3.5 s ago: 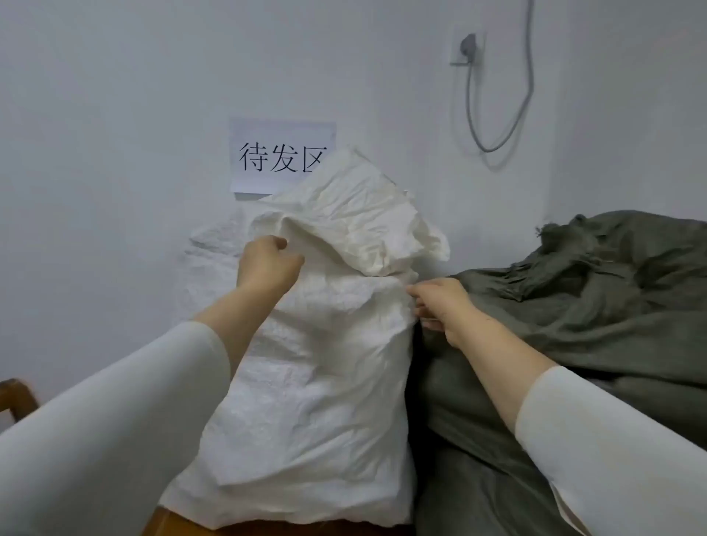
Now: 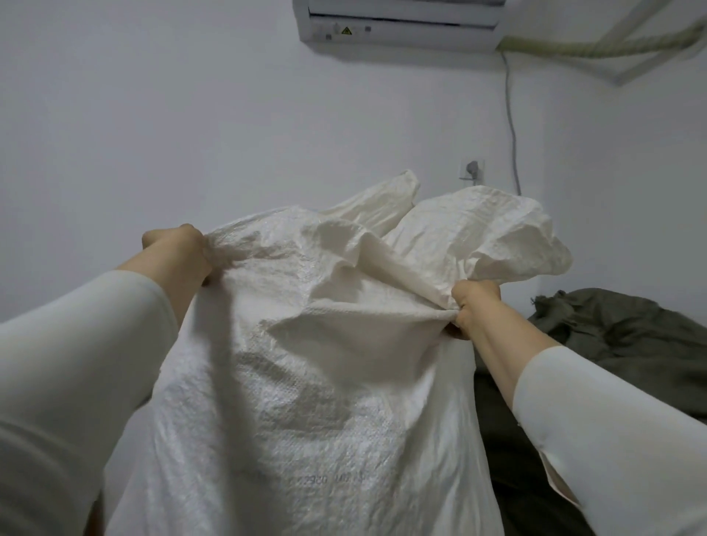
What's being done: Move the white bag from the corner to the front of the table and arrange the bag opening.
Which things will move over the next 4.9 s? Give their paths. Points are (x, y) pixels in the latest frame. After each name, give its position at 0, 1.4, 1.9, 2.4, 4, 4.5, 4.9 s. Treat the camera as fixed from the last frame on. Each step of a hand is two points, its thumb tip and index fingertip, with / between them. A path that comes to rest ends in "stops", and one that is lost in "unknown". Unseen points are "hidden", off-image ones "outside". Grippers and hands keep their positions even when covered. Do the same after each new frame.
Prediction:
white woven bag: (320, 376) hidden hidden hidden hidden outside outside

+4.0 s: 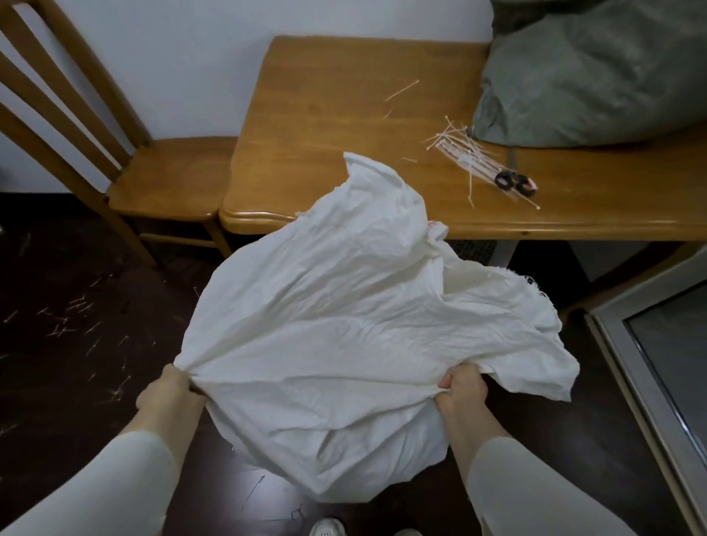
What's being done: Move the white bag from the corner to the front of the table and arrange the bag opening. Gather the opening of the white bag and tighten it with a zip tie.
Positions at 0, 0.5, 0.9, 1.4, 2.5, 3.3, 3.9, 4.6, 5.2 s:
white woven bag: hidden (367, 365) (386, 358) (420, 346) (334, 282) (325, 293) (339, 305) (336, 292) (351, 287)

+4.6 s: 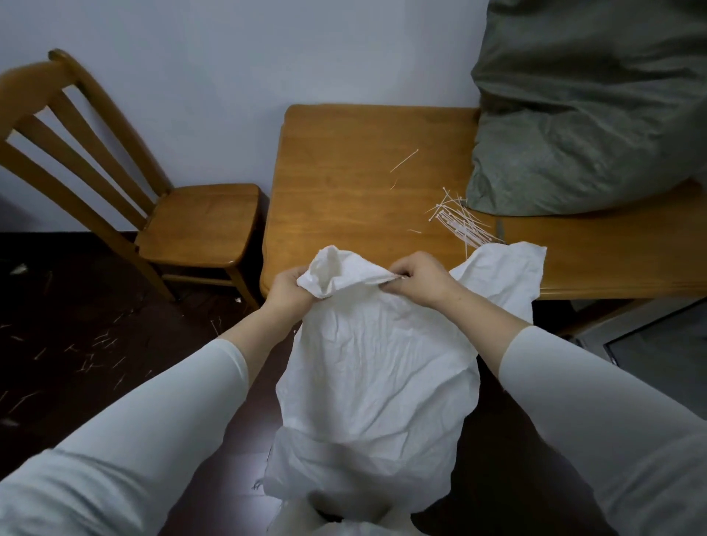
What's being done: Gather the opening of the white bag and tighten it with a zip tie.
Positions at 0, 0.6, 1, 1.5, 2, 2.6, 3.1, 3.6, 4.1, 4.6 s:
white woven bag: (376, 381) (387, 379) (391, 384) (391, 376) (396, 369) (393, 372) (393, 378) (393, 383) (400, 387) (406, 393)
left hand: (337, 278)/(330, 279) (378, 309)/(365, 293) (365, 316)/(359, 309) (357, 301)/(344, 287) (382, 318)/(373, 293) (375, 310)/(361, 297) (374, 313)/(357, 300) (378, 315)/(364, 299) (417, 330)/(401, 318) (375, 328)/(373, 329)
right hand: (381, 287)/(393, 293) (375, 293)/(374, 276) (422, 307)/(391, 289) (425, 277)/(406, 285) (399, 274)/(391, 286) (427, 296)/(402, 267) (441, 304)/(412, 261) (423, 265)/(413, 268) (400, 285)/(393, 291) (455, 326)/(426, 306)

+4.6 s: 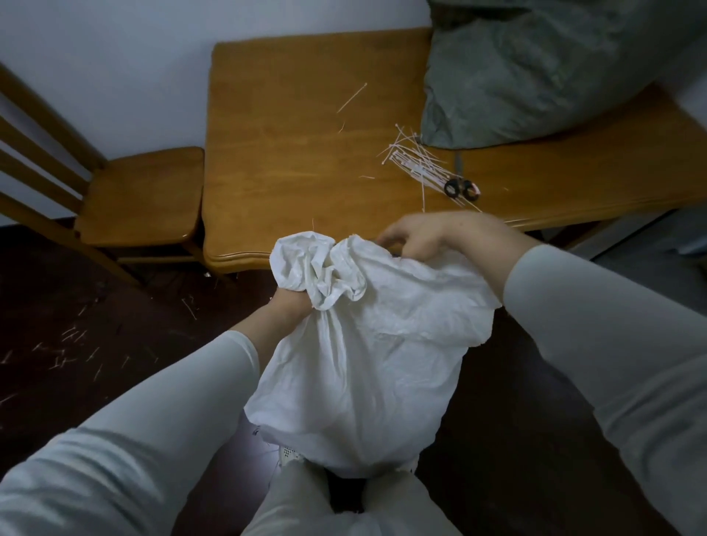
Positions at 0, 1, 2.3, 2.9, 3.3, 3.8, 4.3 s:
white woven bag: (359, 348) (366, 333) (363, 346) (361, 352) stops
left hand: (323, 286)/(319, 287) (333, 270)/(309, 256) (334, 269)/(318, 254) (341, 284)/(332, 268) (336, 299)/(331, 294) (343, 291)/(333, 287) (352, 292)/(341, 288)
right hand: (403, 273)/(374, 256) (538, 197)/(527, 194) (397, 247)/(404, 262) (390, 250)/(384, 262) (361, 266)/(342, 264) (414, 244)/(401, 237) (397, 252)/(372, 251)

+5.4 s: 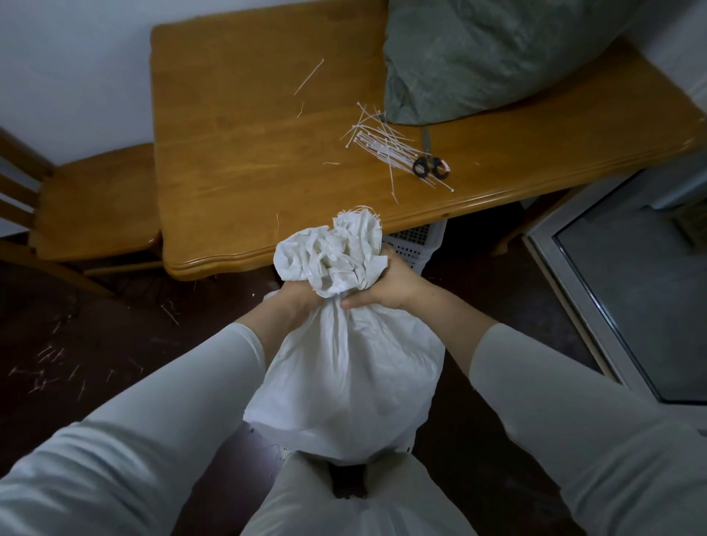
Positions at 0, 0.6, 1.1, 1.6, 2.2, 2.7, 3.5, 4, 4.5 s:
white woven bag: (342, 348) (348, 352) (355, 352) (360, 340) (360, 343) (345, 343) (351, 338) (343, 332) (339, 324)
left hand: (358, 274)/(348, 280) (377, 300)/(372, 276) (386, 319)/(332, 257) (382, 287)/(362, 272) (380, 297)/(369, 274) (395, 318)/(336, 268) (360, 306)/(357, 310) (357, 281)/(349, 295) (367, 289)/(351, 289)
right hand: (337, 308)/(343, 259) (330, 279)/(343, 256) (363, 254)/(373, 250) (358, 247)/(367, 244) (375, 265)/(358, 268) (368, 278)/(376, 277) (355, 360)/(356, 294) (328, 330)/(347, 287) (342, 309)/(339, 304)

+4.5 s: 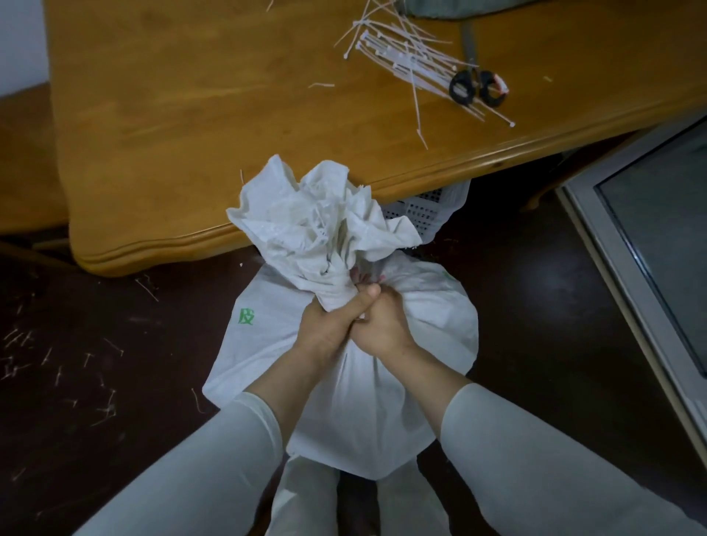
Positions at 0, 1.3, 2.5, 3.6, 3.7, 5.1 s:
white woven bag: (342, 332) (347, 308) (346, 324) (354, 331) (352, 336) (355, 351)
white zip tie: (416, 107) (414, 72) (399, 260) hidden hidden (390, 297)
left hand: (384, 287)/(358, 279) (354, 226)/(333, 258) (362, 254)/(341, 269) (363, 271)/(345, 276) (376, 274)/(352, 275) (359, 285)/(348, 300)
right hand: (346, 308)/(340, 300) (406, 101)/(405, 97) (410, 280)/(405, 288) (369, 260)/(345, 260) (369, 246)/(335, 234) (374, 296)/(368, 280)

